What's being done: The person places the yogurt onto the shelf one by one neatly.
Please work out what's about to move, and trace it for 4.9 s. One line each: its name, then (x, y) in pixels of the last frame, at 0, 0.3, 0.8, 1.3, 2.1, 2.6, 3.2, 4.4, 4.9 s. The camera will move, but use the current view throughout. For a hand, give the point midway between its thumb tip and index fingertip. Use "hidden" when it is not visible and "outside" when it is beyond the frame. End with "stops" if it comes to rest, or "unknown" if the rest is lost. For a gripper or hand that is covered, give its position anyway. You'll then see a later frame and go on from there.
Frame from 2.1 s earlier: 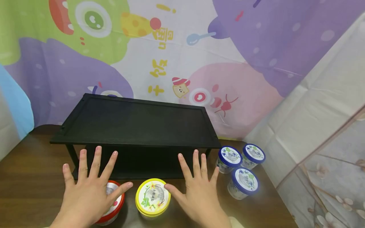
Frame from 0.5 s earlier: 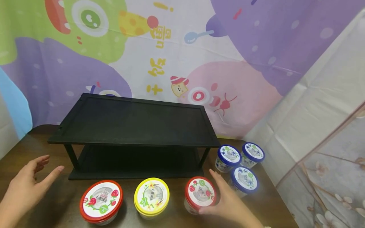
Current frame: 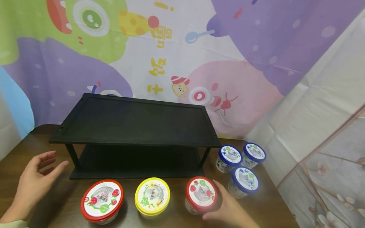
red-lidded strawberry yogurt cup: (200, 196) (200, 196) (201, 196) (202, 194) (218, 175) (223, 170) (228, 157) (222, 140) (218, 138)
left hand: (66, 154) (72, 151) (75, 148) stops
right hand: (205, 192) (202, 193) (198, 192) (198, 189) (213, 172) (219, 169) (224, 156) (219, 140) (214, 139)

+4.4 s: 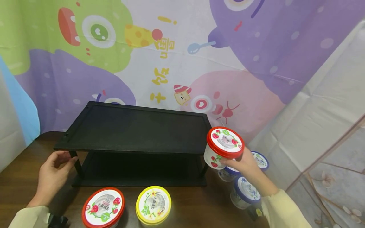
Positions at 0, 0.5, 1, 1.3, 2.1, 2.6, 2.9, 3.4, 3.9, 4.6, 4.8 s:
red-lidded strawberry yogurt cup: (224, 148) (220, 146) (215, 144) (211, 141) (195, 136) (187, 133) (182, 131) (175, 130) (167, 128) (157, 127) (154, 126)
right hand: (220, 148) (216, 146) (212, 144) (208, 142) (193, 137) (185, 134) (181, 133) (174, 131) (167, 128) (157, 126) (154, 125)

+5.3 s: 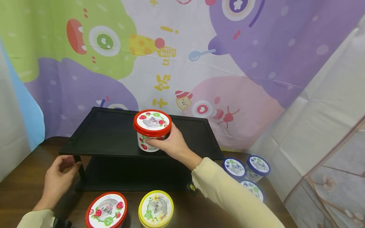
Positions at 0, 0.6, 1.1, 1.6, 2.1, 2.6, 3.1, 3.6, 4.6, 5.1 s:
red-lidded strawberry yogurt cup: (152, 130) (147, 129) (142, 129) (137, 129) (129, 128) (120, 127) (113, 127) (107, 127) (100, 127) (98, 127)
right hand: (152, 129) (148, 127) (142, 127) (137, 127) (129, 126) (122, 126) (115, 126) (108, 125) (100, 124) (99, 123)

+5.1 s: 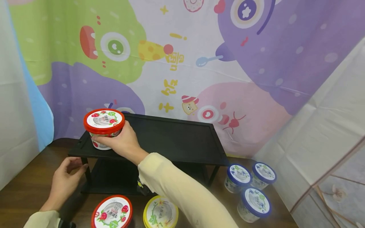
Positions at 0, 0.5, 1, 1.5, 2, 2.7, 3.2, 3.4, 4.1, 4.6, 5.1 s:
red-lidded strawberry yogurt cup: (105, 129) (102, 130) (99, 129) stops
right hand: (107, 126) (102, 127) (100, 127) (100, 127) (112, 129) (133, 137) (155, 148) (163, 153) (179, 185) (175, 204) (170, 209)

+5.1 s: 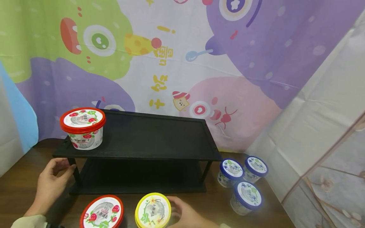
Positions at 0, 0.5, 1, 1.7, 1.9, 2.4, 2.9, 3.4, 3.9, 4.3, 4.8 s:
yellow-lidded yogurt cup: (153, 212) (153, 212) (154, 211) (167, 202) (175, 196) (189, 184) (200, 174) (205, 160) (205, 151) (202, 148) (199, 144)
right hand: (164, 207) (158, 208) (155, 208) (164, 197) (173, 191) (188, 180) (198, 172) (202, 159) (202, 152) (201, 149) (197, 143)

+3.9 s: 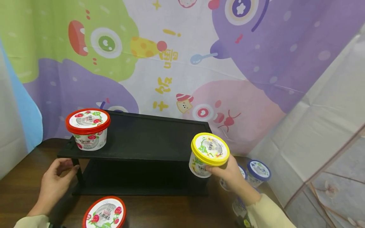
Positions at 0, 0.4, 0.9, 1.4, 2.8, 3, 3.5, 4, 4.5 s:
yellow-lidded yogurt cup: (208, 155) (206, 151) (203, 147) (198, 144) (184, 141) (183, 140) (180, 138) (175, 137) (169, 136)
right hand: (205, 155) (204, 152) (201, 146) (195, 144) (183, 141) (182, 140) (178, 138) (174, 135) (169, 135)

